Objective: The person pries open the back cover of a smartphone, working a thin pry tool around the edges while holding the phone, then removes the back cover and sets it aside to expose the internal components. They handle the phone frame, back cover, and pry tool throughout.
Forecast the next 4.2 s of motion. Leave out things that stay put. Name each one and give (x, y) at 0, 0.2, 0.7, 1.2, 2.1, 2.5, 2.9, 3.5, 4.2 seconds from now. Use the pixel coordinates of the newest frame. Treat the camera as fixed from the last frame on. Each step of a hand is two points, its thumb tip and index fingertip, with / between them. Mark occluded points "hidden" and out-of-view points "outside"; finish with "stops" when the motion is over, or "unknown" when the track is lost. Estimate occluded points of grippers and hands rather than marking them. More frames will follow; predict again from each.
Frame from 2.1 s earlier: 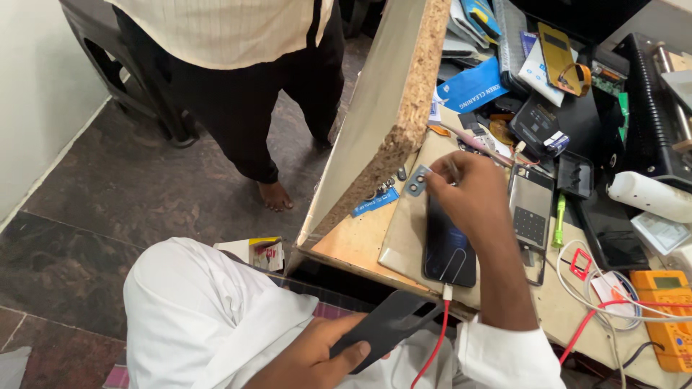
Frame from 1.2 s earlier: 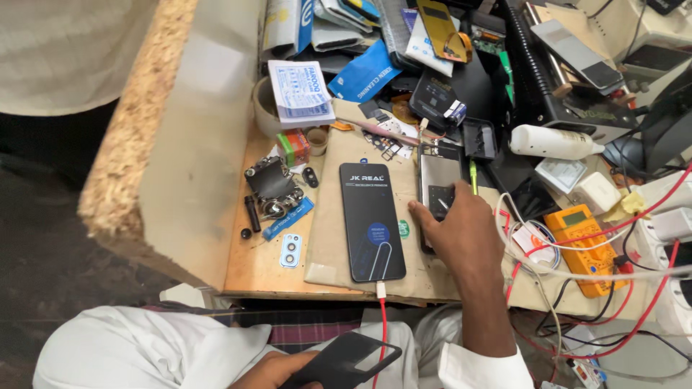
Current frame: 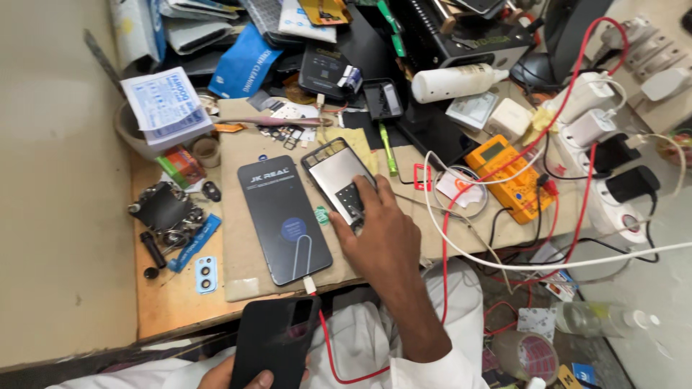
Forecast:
black phone back cover: (275, 344) (278, 343) (291, 340) (289, 334) (292, 334) (292, 322) (302, 292) (378, 243) (297, 265)
black and silver phone frame: (342, 186) (355, 180) (424, 167) stops
yellow cleaning cloth: (357, 146) (357, 146) (343, 146) (414, 127) (396, 136) (388, 140) (385, 135) stops
metal tweezers: hidden hidden hidden hidden hidden hidden (349, 251) (378, 216) (410, 178)
left hand: (272, 372)/(279, 349) (275, 372)/(288, 345) (282, 364)/(293, 332) (279, 361)/(298, 333) (284, 361)/(303, 334) (289, 345)/(306, 314) (299, 297)/(314, 272) (418, 296)/(338, 227) (325, 314)/(271, 223)
right hand: (332, 218)/(360, 178) (344, 202)/(374, 165) (360, 156)/(358, 138) (430, 124)/(425, 104) (377, 156)/(348, 131) (375, 124)/(382, 119) (344, 246)/(352, 241) (390, 234)/(365, 220) (388, 171)/(394, 162)

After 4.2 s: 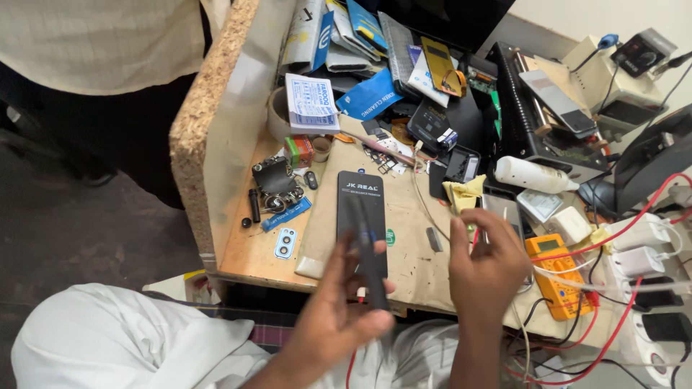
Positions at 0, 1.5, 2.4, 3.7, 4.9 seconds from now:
black phone back cover: (370, 270) (353, 270) (331, 275) (328, 269) (326, 263)
metal tweezers: (476, 240) (370, 385) outside outside (354, 386)
left hand: (386, 320)/(354, 228) (313, 249)/(389, 251) (287, 269)/(357, 237) (281, 274)/(355, 236) (284, 273)/(348, 229)
right hand: (459, 227)/(466, 222) outside/(366, 373) outside outside/(338, 377) (337, 386)/(353, 379)

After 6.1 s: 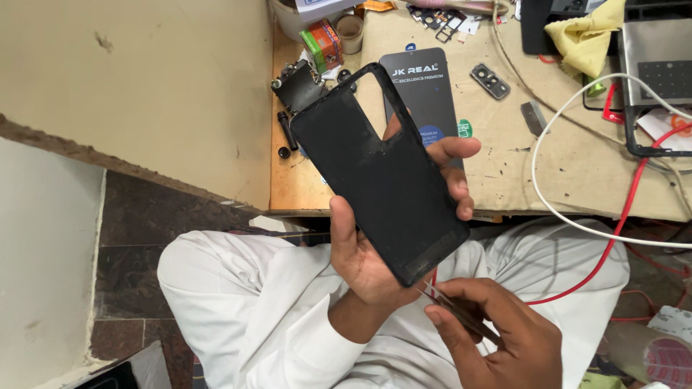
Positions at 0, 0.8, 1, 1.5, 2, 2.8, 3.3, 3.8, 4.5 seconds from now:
black phone back cover: (379, 175) (390, 196) (412, 205) (403, 209) (335, 239) (440, 130) (495, 153) (457, 161) (462, 179)
metal tweezers: (460, 313) (440, 327) (440, 331) (513, 285) hidden hidden (593, 168) (590, 266) (570, 272)
left hand: (322, 199)/(402, 128) (322, 237)/(436, 157) (342, 241)/(459, 156) (388, 214)/(414, 147) (391, 246)/(368, 194) (466, 156)/(439, 107) (475, 205)/(493, 170) (491, 203)/(512, 169) (517, 216)/(523, 176)
right hand: (428, 310)/(442, 291) (418, 318)/(428, 315) (417, 320)/(427, 316) (490, 279)/(500, 248) (441, 171)/(471, 133) (488, 62)/(495, 53) (589, 155)/(596, 118) (575, 257)/(553, 216) (545, 244)/(561, 225)

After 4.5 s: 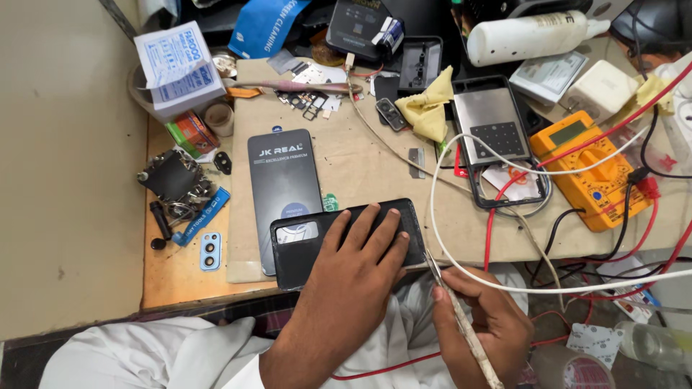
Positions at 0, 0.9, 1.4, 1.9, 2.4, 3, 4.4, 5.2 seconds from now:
black phone back cover: (348, 244) (349, 244) (348, 226) (349, 217) (349, 215) (347, 215) (349, 246) (350, 248)
metal tweezers: (463, 319) (448, 314) (478, 311) (459, 286) (472, 287) (451, 277) (447, 290) (449, 285)
left hand: (402, 274)/(402, 235) (398, 272)/(402, 238) (364, 277)/(403, 239) (364, 277)/(402, 241) (373, 274)/(400, 244) (378, 268)/(400, 243) (400, 283)/(406, 248) (399, 281)/(408, 246)
right hand: (439, 293)/(449, 273) (430, 290)/(442, 277) (477, 323)/(477, 292) (473, 296)/(473, 287) (467, 297)/(473, 271) (461, 283)/(457, 266) (439, 297)/(452, 291) (445, 299)/(460, 297)

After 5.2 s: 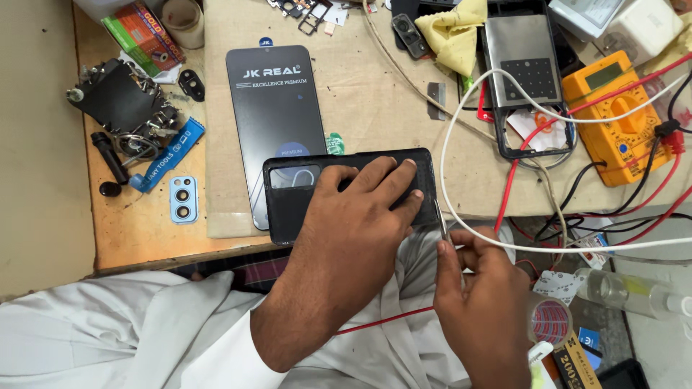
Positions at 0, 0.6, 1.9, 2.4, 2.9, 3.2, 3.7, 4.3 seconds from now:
right hand: (442, 249)/(455, 247) (449, 247)/(453, 244) (460, 248)/(463, 247) (461, 243)/(460, 239) (463, 245)/(467, 242) (461, 241)/(465, 240) (460, 240)/(466, 237) (464, 246)/(463, 240)

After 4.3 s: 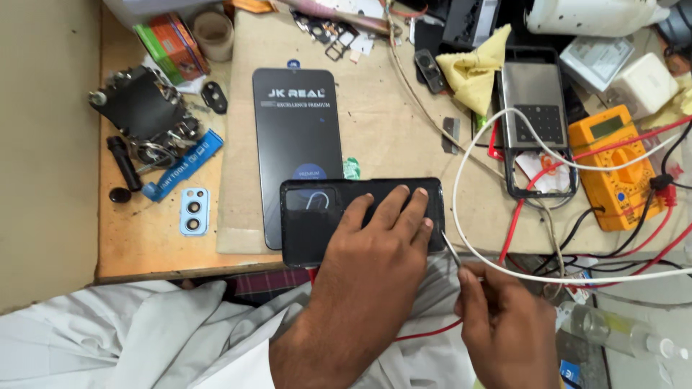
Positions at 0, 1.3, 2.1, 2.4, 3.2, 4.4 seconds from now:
black phone back cover: (362, 221) (363, 194) (364, 190) stops
metal tweezers: (454, 257) (471, 262) (457, 257) (460, 272) (458, 261) (454, 253)
left hand: (410, 257)/(420, 216) (389, 254)/(424, 224) (375, 256)/(420, 232) (374, 254)/(419, 233) (373, 253)/(418, 231) (370, 249)/(418, 229)
right hand: (463, 276)/(461, 270) (460, 267)/(471, 253) (459, 261)/(462, 251) (448, 276)/(463, 264) (454, 266)/(464, 254) (456, 260)/(460, 245)

